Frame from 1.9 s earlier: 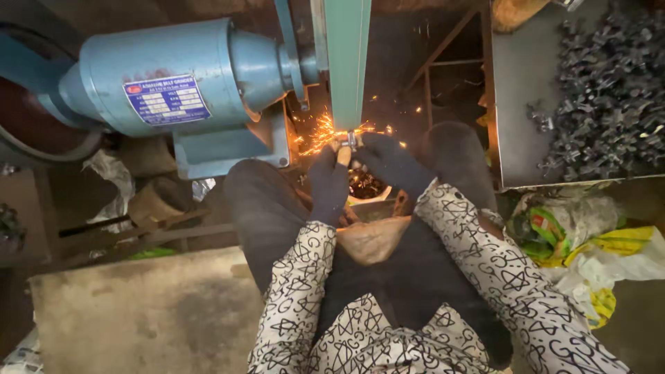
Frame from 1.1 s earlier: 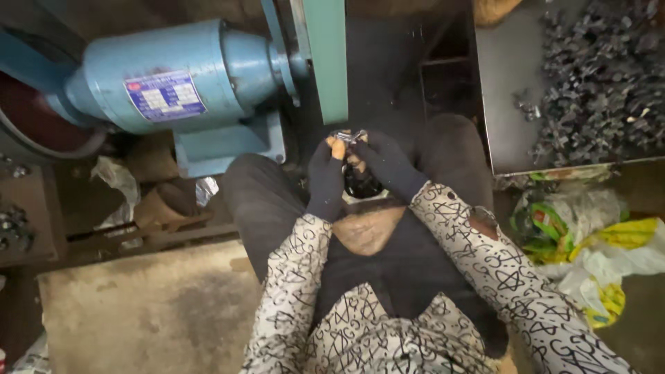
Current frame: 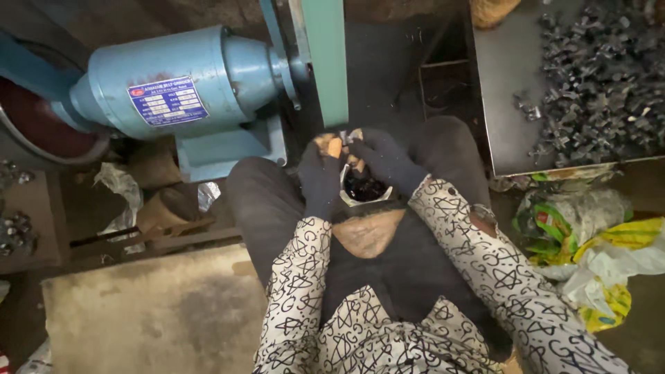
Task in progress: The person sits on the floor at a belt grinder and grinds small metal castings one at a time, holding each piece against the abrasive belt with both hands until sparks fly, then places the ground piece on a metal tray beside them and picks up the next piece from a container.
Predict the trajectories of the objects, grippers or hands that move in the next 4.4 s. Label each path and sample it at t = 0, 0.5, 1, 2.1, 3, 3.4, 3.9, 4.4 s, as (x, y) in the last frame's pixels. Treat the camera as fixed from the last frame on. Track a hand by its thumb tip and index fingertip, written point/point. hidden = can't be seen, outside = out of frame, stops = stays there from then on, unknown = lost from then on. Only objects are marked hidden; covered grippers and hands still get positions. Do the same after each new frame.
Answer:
small metal casting: hidden hidden hidden (341, 138) (351, 144) (351, 133) (352, 150) (345, 134)
left hand: (335, 145)/(334, 135) (337, 144)/(336, 135) (384, 171)/(382, 164) (337, 145)/(340, 145) (346, 146)/(354, 139) (341, 142)/(341, 141) (341, 149)/(341, 139) (335, 145)/(335, 141)
right hand: (350, 143)/(343, 143) (360, 133)/(354, 129) (498, 82)/(503, 83) (346, 146)/(341, 150) (355, 151)/(347, 151) (357, 133)/(357, 135) (363, 154)/(355, 145) (352, 139)/(348, 141)

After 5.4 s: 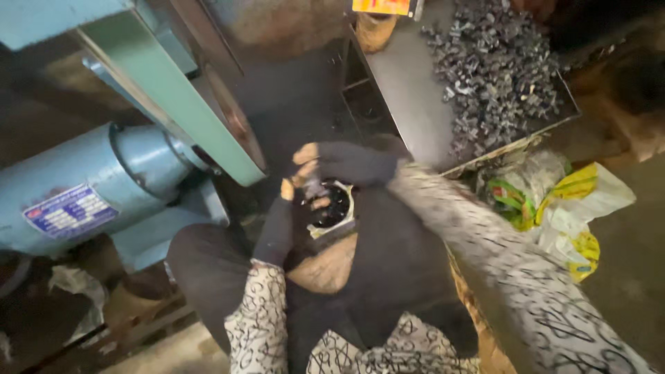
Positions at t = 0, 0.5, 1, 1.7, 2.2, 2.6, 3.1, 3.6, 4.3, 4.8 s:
small metal casting: (311, 184) (275, 197) (270, 185) (277, 185) (276, 176) (280, 183) (274, 176) (282, 176) hidden hidden
left hand: (291, 186)/(310, 182) (264, 197)/(268, 187) (269, 194)/(271, 191) (270, 192)/(274, 180) (271, 188)/(274, 184) (272, 185)/(276, 181) (265, 188)/(268, 185) (278, 193)/(276, 186) (313, 221)/(301, 215) (312, 200)/(303, 199)
right hand: (315, 169)/(299, 162) (283, 209)/(280, 214) (273, 192)/(272, 192) (283, 192)/(281, 192) (284, 179)/(286, 179) (290, 185)/(279, 175) (278, 181)/(274, 179) (292, 180)/(286, 178) (419, 32)/(432, 23) (334, 128)/(336, 118)

